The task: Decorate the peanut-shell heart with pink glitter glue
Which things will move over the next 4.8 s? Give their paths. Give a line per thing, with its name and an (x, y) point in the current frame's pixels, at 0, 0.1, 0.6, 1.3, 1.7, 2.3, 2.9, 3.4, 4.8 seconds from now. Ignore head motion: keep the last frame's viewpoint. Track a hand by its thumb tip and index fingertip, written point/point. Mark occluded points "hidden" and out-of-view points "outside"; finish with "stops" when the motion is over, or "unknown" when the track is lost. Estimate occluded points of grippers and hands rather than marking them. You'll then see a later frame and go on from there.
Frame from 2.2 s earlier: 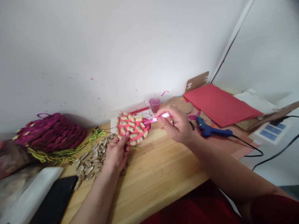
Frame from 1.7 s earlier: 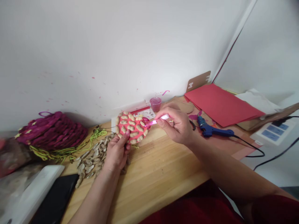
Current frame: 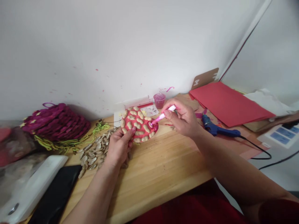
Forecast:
pink and white glue brush: (163, 115) (163, 117) (163, 118) (162, 114) (162, 115) (161, 117) (160, 119) (159, 119) (164, 116)
left hand: (139, 128)/(131, 135) (139, 127)/(131, 135) (139, 128)/(131, 136) (137, 127)/(131, 134) (135, 126)/(131, 134) (133, 126)/(129, 131) (133, 125)/(130, 130) (134, 127)/(132, 130) (136, 126)/(126, 134)
right hand: (164, 111)/(163, 113) (163, 112)/(162, 115) (162, 113)/(162, 116) (161, 110)/(163, 111) (162, 111)/(162, 114) (162, 113)/(163, 116) (159, 116)/(161, 118) (159, 117)/(159, 119) (164, 110)/(166, 113)

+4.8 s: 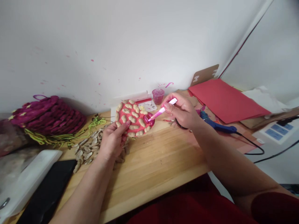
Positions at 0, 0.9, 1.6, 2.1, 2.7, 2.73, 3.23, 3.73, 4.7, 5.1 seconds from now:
red heart decorated with peanut shells: (134, 119) (136, 120) (134, 118) (133, 118) (132, 117) (131, 117) (129, 115) (128, 114) (132, 115) (135, 118)
pink and white glue brush: (163, 110) (164, 108) (163, 108) (163, 107) (161, 108) (163, 105) (169, 85) (162, 88) (161, 96) (160, 102)
left hand: (133, 121)/(123, 129) (134, 123)/(123, 132) (133, 122)/(126, 129) (133, 121)/(124, 128) (131, 120)/(123, 127) (131, 120)/(124, 127) (131, 121)/(123, 126) (133, 120)/(128, 125) (133, 120)/(128, 125) (136, 121)/(130, 125)
right hand: (163, 103)/(164, 107) (165, 101)/(166, 105) (164, 102)/(164, 106) (164, 102)/(165, 105) (162, 102)/(164, 105) (163, 100)/(165, 104) (166, 82)/(168, 86) (157, 90)/(160, 92) unknown

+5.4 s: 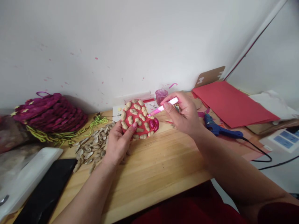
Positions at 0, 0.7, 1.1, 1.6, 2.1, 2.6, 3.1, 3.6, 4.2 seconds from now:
pink and white glue brush: (163, 108) (161, 110) (158, 113) (157, 113) (156, 116) stops
left hand: (138, 123)/(134, 124) (137, 124)/(133, 122) (137, 124)/(134, 123) (136, 123)/(134, 121) (134, 122)/(132, 121) stops
right hand: (163, 103)/(163, 105) (161, 108)/(161, 110) (159, 111)/(158, 113) (157, 113)/(157, 114) (155, 117)/(155, 118) stops

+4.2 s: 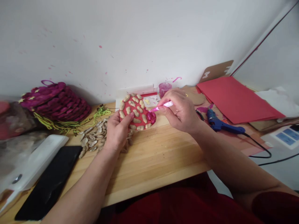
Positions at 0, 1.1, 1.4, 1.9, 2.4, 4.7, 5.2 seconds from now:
pink and white glue brush: (161, 107) (161, 107) (162, 106) (162, 106) (167, 101) hidden (175, 94)
left hand: (137, 113)/(133, 112) (137, 113)/(133, 113) (137, 113)/(132, 114) (135, 113)/(130, 116) (135, 113)/(128, 118) (137, 113)/(131, 111) (136, 112)/(132, 116)
right hand: (159, 107)/(160, 109) (159, 107)/(160, 109) (160, 107)/(160, 109) (161, 106)/(162, 107) (166, 100)/(166, 102) unknown

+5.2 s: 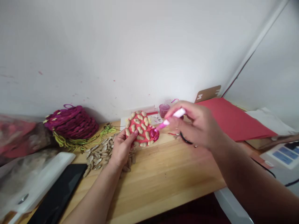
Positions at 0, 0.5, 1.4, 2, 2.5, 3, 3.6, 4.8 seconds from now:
right hand: (167, 113)/(168, 115) (170, 112)/(170, 115) (169, 113)/(170, 116) (172, 112)/(172, 115) (174, 111)/(174, 115) stops

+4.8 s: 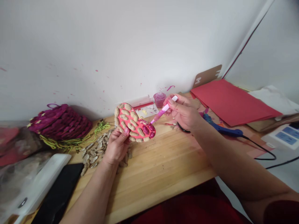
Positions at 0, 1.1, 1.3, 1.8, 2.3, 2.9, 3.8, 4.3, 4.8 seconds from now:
red heart decorated with peanut shells: (133, 124) (137, 125) (137, 126) (138, 127) (136, 126) (138, 128) stops

